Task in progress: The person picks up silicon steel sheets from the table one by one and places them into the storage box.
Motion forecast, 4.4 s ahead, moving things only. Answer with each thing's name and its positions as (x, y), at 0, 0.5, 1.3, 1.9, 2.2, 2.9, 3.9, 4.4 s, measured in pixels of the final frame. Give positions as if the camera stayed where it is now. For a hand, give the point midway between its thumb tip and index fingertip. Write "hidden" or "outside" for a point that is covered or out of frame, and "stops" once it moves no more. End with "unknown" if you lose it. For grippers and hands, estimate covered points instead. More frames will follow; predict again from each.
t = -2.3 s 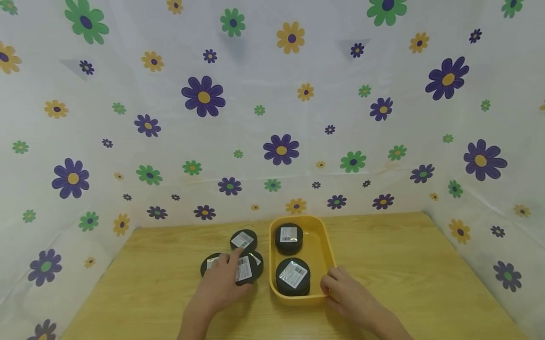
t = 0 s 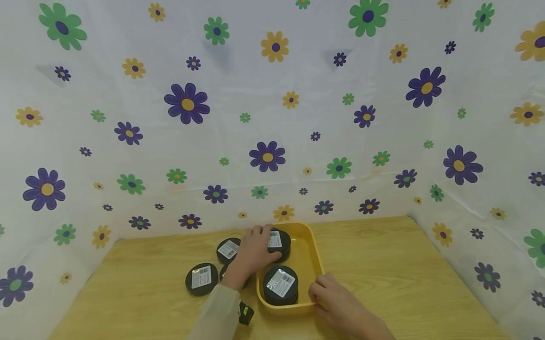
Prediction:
left hand: (268, 235) (272, 232) (261, 233) (232, 250) (222, 255) unknown

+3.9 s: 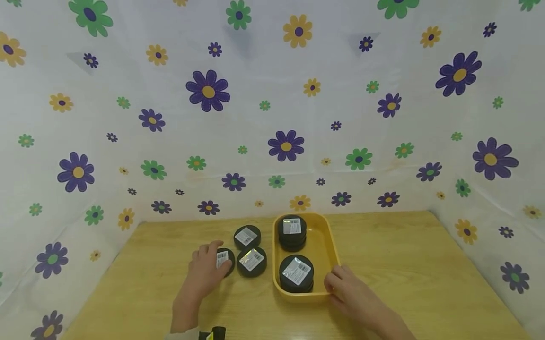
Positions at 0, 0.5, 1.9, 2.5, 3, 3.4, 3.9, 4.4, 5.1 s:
left hand: (220, 247) (220, 248) (218, 249) (220, 250) (221, 253) (221, 254) (226, 255) (226, 255) (215, 257)

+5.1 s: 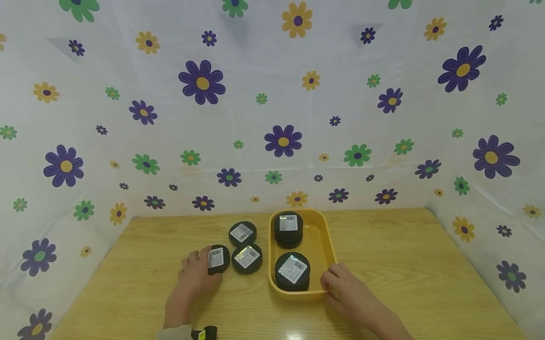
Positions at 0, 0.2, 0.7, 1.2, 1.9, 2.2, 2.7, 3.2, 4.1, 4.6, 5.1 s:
black round steel sheet pack with label: (215, 259) (215, 259) (215, 259) (214, 259) (209, 255) (208, 249) (214, 243) (233, 239) (297, 240) (312, 242) (315, 249)
left hand: (210, 255) (210, 255) (212, 252) (211, 252) (206, 248) (205, 244) (211, 238) (229, 235) (290, 234) (304, 236) (306, 242)

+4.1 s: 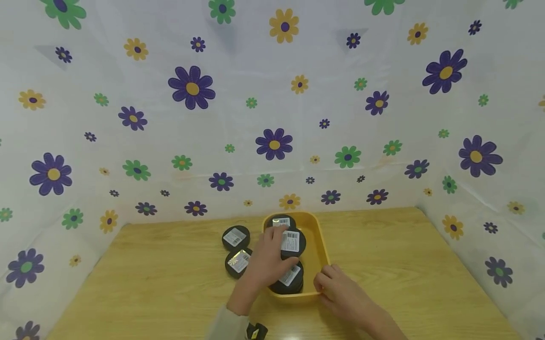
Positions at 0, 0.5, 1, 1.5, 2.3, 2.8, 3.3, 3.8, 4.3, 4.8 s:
black round steel sheet pack with label: (290, 243) (305, 244) (308, 251) (307, 257) stops
left hand: (283, 237) (297, 238) (300, 245) (298, 247) (297, 251) (294, 240) (254, 240) (230, 249) (239, 253) (242, 257)

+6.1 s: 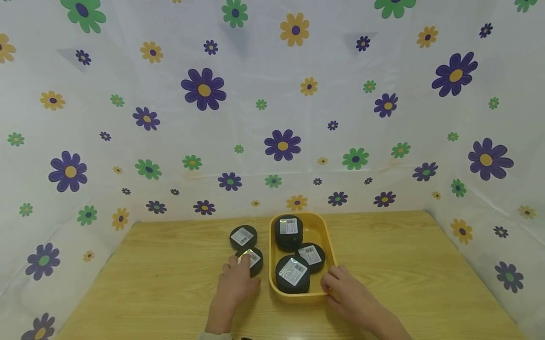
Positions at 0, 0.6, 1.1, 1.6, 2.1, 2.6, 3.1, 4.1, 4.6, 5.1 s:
black round steel sheet pack with label: (248, 262) (248, 261) (249, 261) (249, 261) (249, 261) (247, 261) (245, 256) (245, 249) (254, 251) (255, 250)
left hand: (247, 261) (243, 255) (246, 252) (247, 253) (246, 253) (245, 252) (242, 248) (242, 243) (252, 244) (253, 242)

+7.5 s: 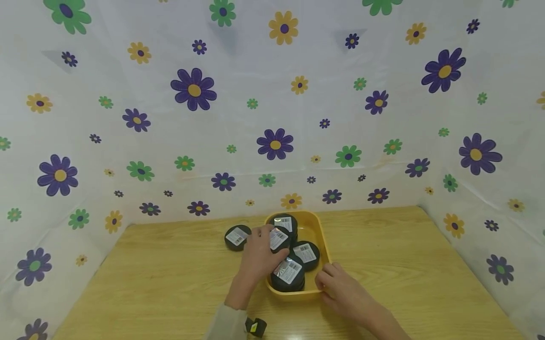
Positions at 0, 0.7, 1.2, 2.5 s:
black round steel sheet pack with label: (274, 240) (295, 239) (303, 246) (306, 249)
left hand: (271, 234) (290, 232) (301, 239) (301, 242)

